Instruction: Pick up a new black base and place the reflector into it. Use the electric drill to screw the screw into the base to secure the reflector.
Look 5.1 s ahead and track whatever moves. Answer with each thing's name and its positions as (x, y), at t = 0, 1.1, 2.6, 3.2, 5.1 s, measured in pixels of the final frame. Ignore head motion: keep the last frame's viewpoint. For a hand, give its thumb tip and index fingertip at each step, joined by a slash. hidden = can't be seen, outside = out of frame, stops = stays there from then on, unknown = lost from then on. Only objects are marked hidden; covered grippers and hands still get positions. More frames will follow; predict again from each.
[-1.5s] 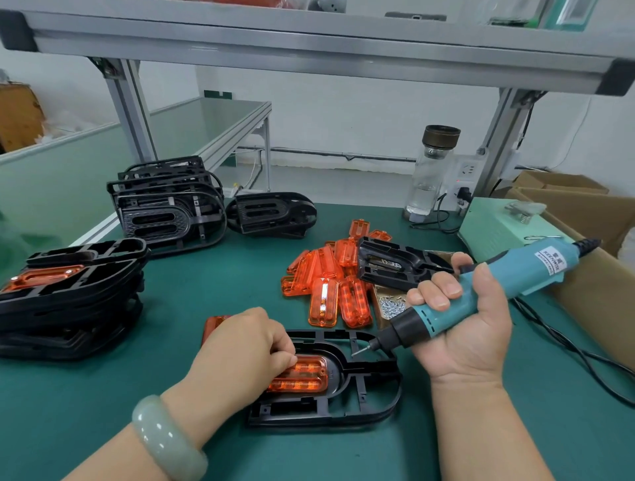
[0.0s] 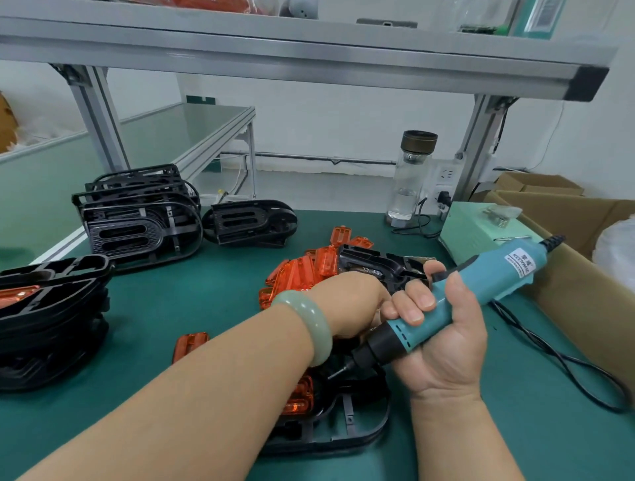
left hand: (374, 312)/(383, 318) (382, 294)/(397, 294) (286, 334)/(293, 330) (304, 338)/(319, 342) (306, 346)/(314, 344)
right hand: (457, 281)/(429, 265) (454, 271)/(439, 266) (457, 276)/(443, 270) (469, 276)/(446, 269) (445, 283)/(436, 277)

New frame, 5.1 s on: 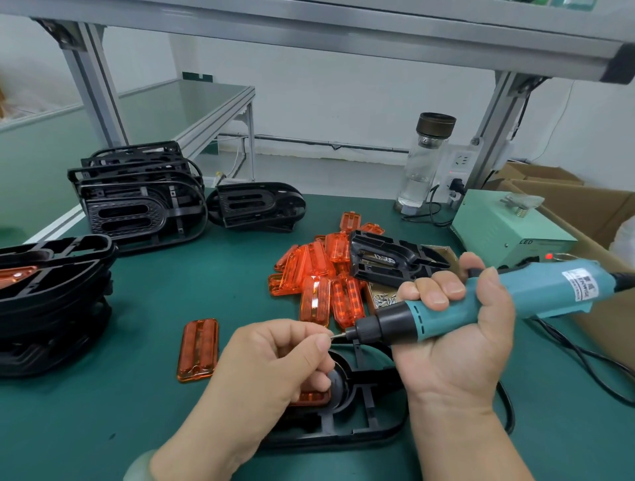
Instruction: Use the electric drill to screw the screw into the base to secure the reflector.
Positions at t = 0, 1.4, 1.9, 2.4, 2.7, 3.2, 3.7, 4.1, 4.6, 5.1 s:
teal electric screwdriver: (491, 303) (481, 273) (474, 272) (401, 237) (406, 241) (426, 249) (417, 250) (432, 256) (453, 267) (474, 265)
small silver screw: (331, 337) (340, 378) (339, 381) (336, 383) hidden hidden hidden (337, 384) stops
left hand: (328, 337)/(337, 334) (324, 372)/(331, 361) (322, 372)/(330, 363) (326, 377)/(334, 365) (326, 375)/(336, 363) stops
right hand: (482, 274)/(472, 267) (425, 264)/(423, 262) (413, 269)/(411, 261) (334, 276)/(328, 257) (341, 271)/(332, 251) (356, 273)/(362, 269) (348, 282)/(351, 274) (355, 285)/(354, 265) (382, 280)/(378, 262) (394, 272)/(393, 253)

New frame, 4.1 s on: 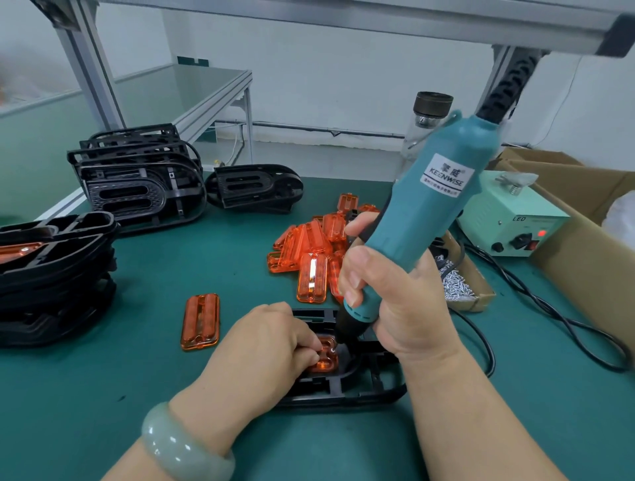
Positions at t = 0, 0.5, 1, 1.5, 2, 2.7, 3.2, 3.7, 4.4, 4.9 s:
teal electric screwdriver: (420, 220) (440, 230) (460, 228) (491, 241) (520, 240) (505, 240) (500, 243) (486, 251) (487, 286) (476, 295)
left hand: (325, 339)/(332, 333) (325, 341)/(332, 332) (325, 339)/(334, 329) (323, 338)/(322, 342) (389, 260)/(404, 250) (391, 273)/(393, 279) (391, 265)/(406, 270) (392, 244)/(400, 235) (312, 287)/(321, 268) (304, 314)/(311, 307)
right hand: (347, 250)/(346, 230) (373, 246)/(370, 229) (384, 237)/(384, 220) (444, 225)/(439, 216) (477, 225)/(472, 215) (470, 226)/(464, 216) (466, 227)/(461, 217) (469, 230)/(463, 219) (470, 246)/(472, 250) unknown

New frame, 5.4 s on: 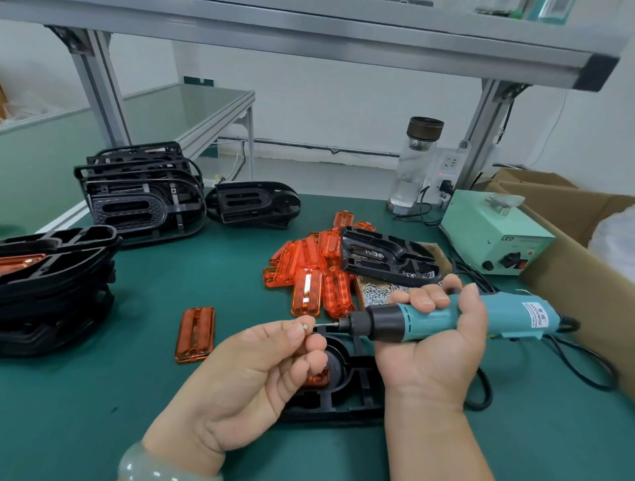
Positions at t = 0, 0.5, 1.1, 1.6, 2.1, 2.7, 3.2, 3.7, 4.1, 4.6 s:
teal electric screwdriver: (451, 319) (455, 318) hidden hidden (469, 316) (458, 300) (451, 288) (442, 285) (439, 281) (427, 274)
small silver screw: (306, 326) (312, 329) (319, 329) (320, 331) (314, 329) (310, 354) (313, 367) (307, 370) (305, 376) (304, 379)
left hand: (304, 333)/(317, 333) (307, 333)/(320, 335) (313, 330)/(327, 332) (311, 323)/(321, 341) (306, 328)/(313, 319) (306, 381)/(303, 341) (311, 390)/(306, 352) (314, 399)/(306, 368) stops
right hand: (471, 309)/(461, 307) (462, 284)/(454, 284) unknown

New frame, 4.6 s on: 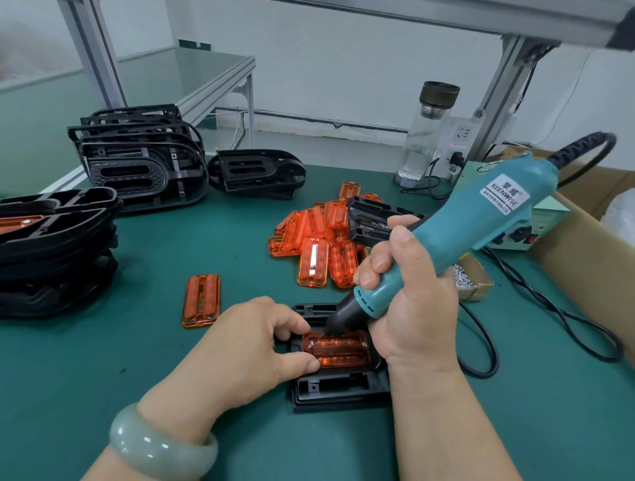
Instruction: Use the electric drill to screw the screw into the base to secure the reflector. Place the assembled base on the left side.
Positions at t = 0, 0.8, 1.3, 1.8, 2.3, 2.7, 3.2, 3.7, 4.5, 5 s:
teal electric screwdriver: (446, 238) (365, 195) (368, 204) (374, 208) (401, 208) (469, 232) (498, 251) (506, 256) (492, 256) (483, 255)
black plastic base: (357, 359) (357, 359) (357, 359) (357, 359) (357, 359) (357, 359) (357, 359) (364, 361) (146, 366) (7, 399)
orange reflector: (336, 350) (336, 350) (336, 350) (336, 350) (336, 350) (336, 350) (336, 350) (340, 356) (122, 360) outside
small silver screw: (364, 345) (364, 345) (364, 345) (364, 345) (364, 345) (364, 345) (364, 345) (367, 350) (152, 353) (12, 387)
left hand: (321, 365)/(313, 334) (323, 365)/(314, 349) (325, 364)/(324, 347) (326, 362)/(325, 346) (323, 363)/(316, 339) (323, 361)/(321, 327) (329, 304)/(333, 291) (363, 308)/(370, 286) (185, 318)/(205, 294) (20, 356)/(73, 334)
right hand: (388, 231)/(389, 224) (298, 234)/(298, 211) (300, 249)/(295, 222) (303, 255)/(306, 242) (332, 242)/(323, 221) (412, 224)/(417, 211) (489, 214)/(479, 218) (508, 218)/(496, 225) (494, 218)/(480, 225) (482, 217)/(466, 224)

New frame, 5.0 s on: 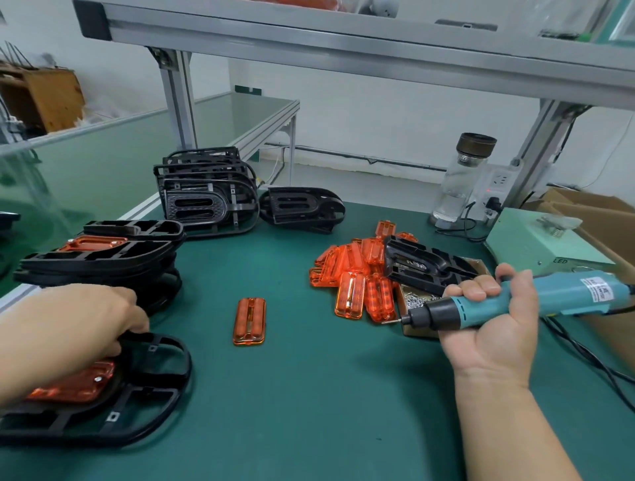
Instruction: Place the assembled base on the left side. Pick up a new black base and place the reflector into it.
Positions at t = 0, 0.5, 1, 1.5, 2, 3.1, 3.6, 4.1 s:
teal electric screwdriver: (518, 301) (513, 301) (510, 300) (509, 301) (500, 297) (501, 298) (507, 299) (507, 301)
black plastic base: (94, 389) (92, 390) (80, 364) (98, 328) stops
orange reflector: (69, 382) (54, 369) (32, 351) (69, 344) stops
orange reflector: (249, 321) (249, 321) (249, 321) (256, 318) (288, 292) stops
black plastic base: (210, 206) (210, 206) (210, 206) (210, 206) (210, 206) (241, 245) (257, 276) (237, 253)
left hand: (98, 354)/(141, 340) (195, 383)/(196, 345) (164, 394)/(175, 369) (265, 321)/(267, 316) (276, 247)/(273, 233) (256, 271)/(268, 263) (292, 272)/(291, 274) (230, 207)/(243, 225)
right hand: (517, 266)/(501, 271) (512, 266)/(496, 269) (513, 267)/(497, 270) (513, 268)/(496, 269) (503, 266)/(487, 266) (505, 266)/(489, 267) (510, 268)/(493, 270) (514, 268)/(496, 271)

